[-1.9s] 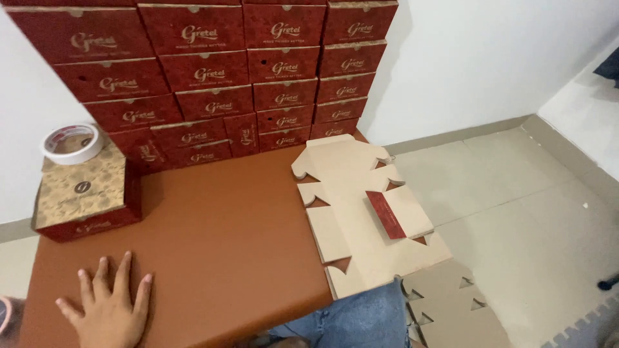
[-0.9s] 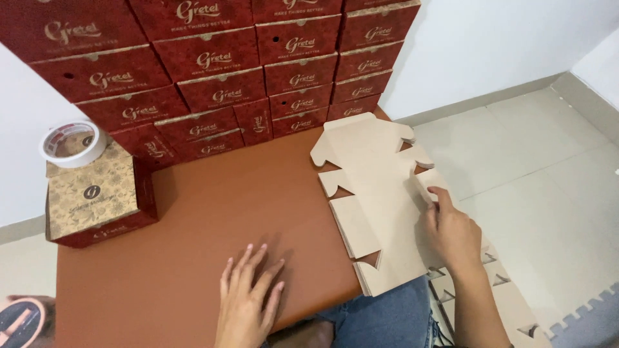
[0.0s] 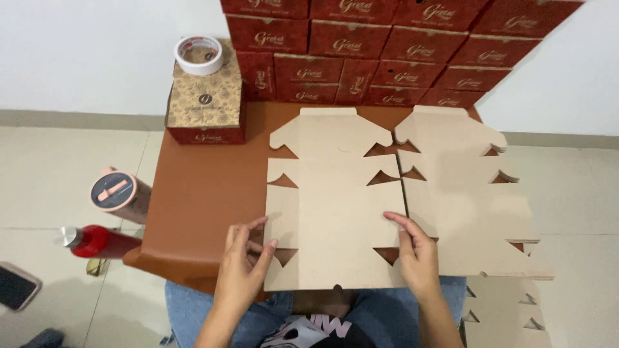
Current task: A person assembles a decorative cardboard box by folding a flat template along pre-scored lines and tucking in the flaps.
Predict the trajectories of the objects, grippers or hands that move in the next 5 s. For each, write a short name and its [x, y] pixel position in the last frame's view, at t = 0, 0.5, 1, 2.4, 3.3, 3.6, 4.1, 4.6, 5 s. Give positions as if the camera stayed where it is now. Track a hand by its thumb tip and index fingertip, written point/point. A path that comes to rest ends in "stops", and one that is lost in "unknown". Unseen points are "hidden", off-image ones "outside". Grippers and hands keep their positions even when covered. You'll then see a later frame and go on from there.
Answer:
red and tan cardboard box template: [334, 203] [327, 203] [327, 197] [333, 183] [329, 179] [330, 180] [328, 187] [320, 200] [313, 201]
stack of flat cardboard templates: [464, 198] [464, 198] [464, 198] [464, 198] [499, 206] [502, 197] stops
left hand: [276, 245]/[267, 221] [278, 294]/[287, 246] [293, 289]/[295, 255] [295, 232]/[309, 212] [293, 231]/[305, 213] [292, 231]/[305, 214] [309, 284]/[306, 224] [299, 279]/[298, 240] [264, 278]/[287, 247]
right hand: [401, 229]/[389, 213] [362, 293]/[359, 244] [372, 282]/[357, 248] [361, 276]/[372, 235] [525, 272]/[508, 259] [529, 263]/[512, 250] [493, 286]/[502, 251] [300, 290]/[308, 248] [368, 275]/[369, 238]

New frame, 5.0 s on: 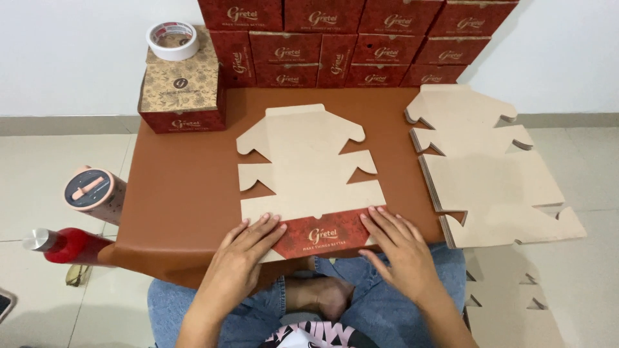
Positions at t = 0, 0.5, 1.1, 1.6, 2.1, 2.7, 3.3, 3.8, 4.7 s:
red and tan cardboard box template: [308, 184] [318, 185] [316, 187] [316, 186] [318, 187] [313, 185] [318, 157] [315, 212] [307, 189]
left hand: [260, 258]/[282, 225] [261, 206]/[250, 204] [266, 207]/[267, 183] [266, 205]/[263, 182] [269, 205]/[267, 181] [261, 202]/[261, 179] [267, 163]/[259, 138] [256, 241]/[274, 215] [266, 189]/[268, 170]
right hand: [365, 254]/[364, 216] [373, 205]/[397, 173] [315, 220]/[326, 189] [282, 211]/[291, 179] [331, 210]/[344, 179] [336, 197]/[346, 168] [366, 156]/[371, 128] [384, 234]/[351, 217] [312, 194]/[323, 166]

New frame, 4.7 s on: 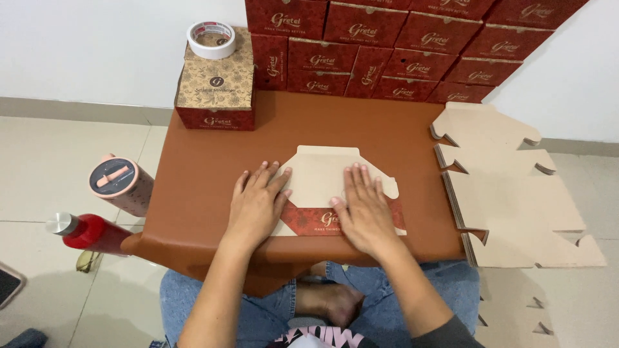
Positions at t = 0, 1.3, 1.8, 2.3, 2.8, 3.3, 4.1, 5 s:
red and tan cardboard box template: [329, 193] [321, 201] [279, 205] [292, 200] [309, 199] [318, 196] [326, 195] [357, 212]
left hand: [288, 192]/[290, 173] [264, 176]/[261, 172] [203, 204]/[195, 201] [182, 211]/[175, 210] [231, 219]/[217, 176] [300, 235]/[286, 202] [294, 235]/[276, 230] [335, 262]/[312, 196]
right hand: [334, 199]/[345, 172] [364, 243]/[363, 217] [337, 223]/[319, 220] [403, 216]/[378, 210] [261, 262]/[261, 223] [318, 240]/[312, 234] [270, 205]/[258, 177] [417, 237]/[410, 224]

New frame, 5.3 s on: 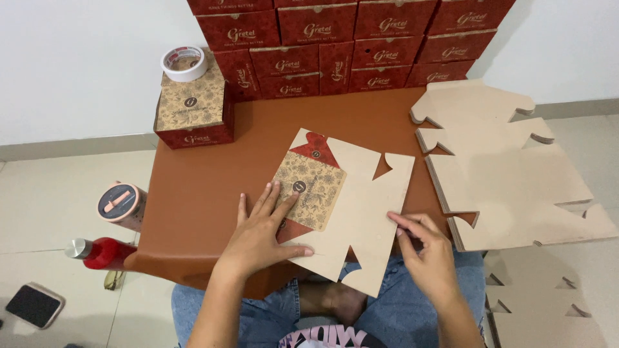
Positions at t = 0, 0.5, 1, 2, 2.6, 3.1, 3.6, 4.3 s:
red and tan cardboard box template: [339, 208] [329, 196] [292, 193] [295, 188] stops
left hand: [314, 258]/[294, 195] [310, 234]/[274, 188] [225, 227]/[188, 217] [285, 229]/[303, 210] [286, 228]/[304, 216] [286, 230]/[304, 217] [293, 231]/[308, 216] [300, 228]/[307, 219]
right hand: [403, 235]/[391, 214] [392, 240]/[376, 222] [426, 232]/[391, 209] [344, 199]/[350, 177] [305, 238]/[313, 204] [331, 229]/[347, 201] [351, 260]/[356, 215] [384, 211]/[388, 191]

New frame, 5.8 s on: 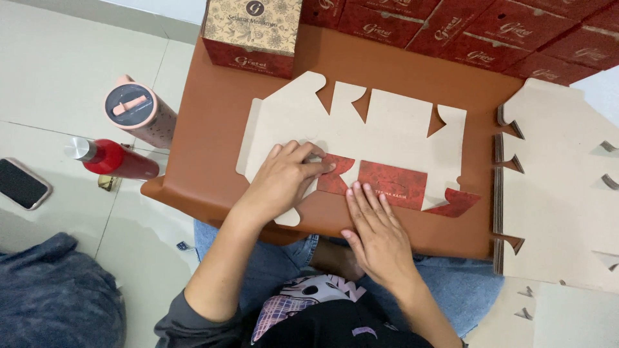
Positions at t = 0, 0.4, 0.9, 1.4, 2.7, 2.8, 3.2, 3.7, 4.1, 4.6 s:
red and tan cardboard box template: [358, 153] [355, 154] [355, 150] [354, 141] [342, 202] [340, 196] [333, 162] [338, 166] [329, 163] [328, 159]
left hand: [315, 177]/[330, 168] [294, 238]/[303, 180] [278, 169]/[282, 155] [249, 158]/[270, 159] [268, 233]/[291, 204] [278, 233]/[294, 209] [306, 214]/[308, 196] [326, 234]/[313, 205] [347, 206]/[353, 176] [348, 205]/[353, 179]
right hand: [343, 229]/[348, 190] [326, 220]/[322, 184] [314, 220]/[307, 184] [257, 209]/[254, 168] [448, 261]/[447, 255] [455, 236]/[456, 223] [518, 199]/[508, 178] [424, 213]/[415, 193] [413, 179]/[418, 160] [382, 206]/[371, 185]

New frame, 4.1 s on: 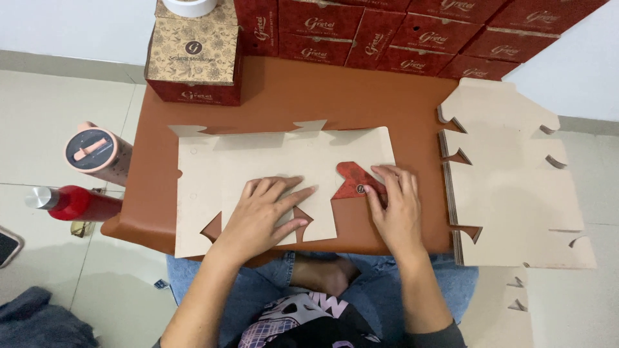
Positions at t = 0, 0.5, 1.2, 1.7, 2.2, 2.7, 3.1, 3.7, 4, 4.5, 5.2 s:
red and tan cardboard box template: [285, 184] [284, 180] [281, 181] [284, 179] [282, 177] [285, 178] [286, 177] [279, 172] [276, 169] [295, 178] [318, 188]
left hand: [306, 223]/[309, 194] [307, 222]/[310, 196] [294, 205]/[293, 176] [296, 207]/[307, 197] [286, 208]/[305, 189] [295, 212]/[306, 192] [247, 237]/[262, 208] [239, 189]/[242, 175] [209, 186]/[243, 172] [183, 256]/[206, 213] [223, 225]/[235, 209]
right hand: [368, 189]/[369, 171] [341, 219]/[328, 200] [332, 233]/[328, 206] [322, 191]/[334, 176] [301, 231]/[302, 200] [341, 225]/[337, 196] [337, 226]/[336, 198] [300, 231]/[302, 190] [244, 236]/[235, 197] [250, 242]/[237, 207] [269, 254]/[254, 228]

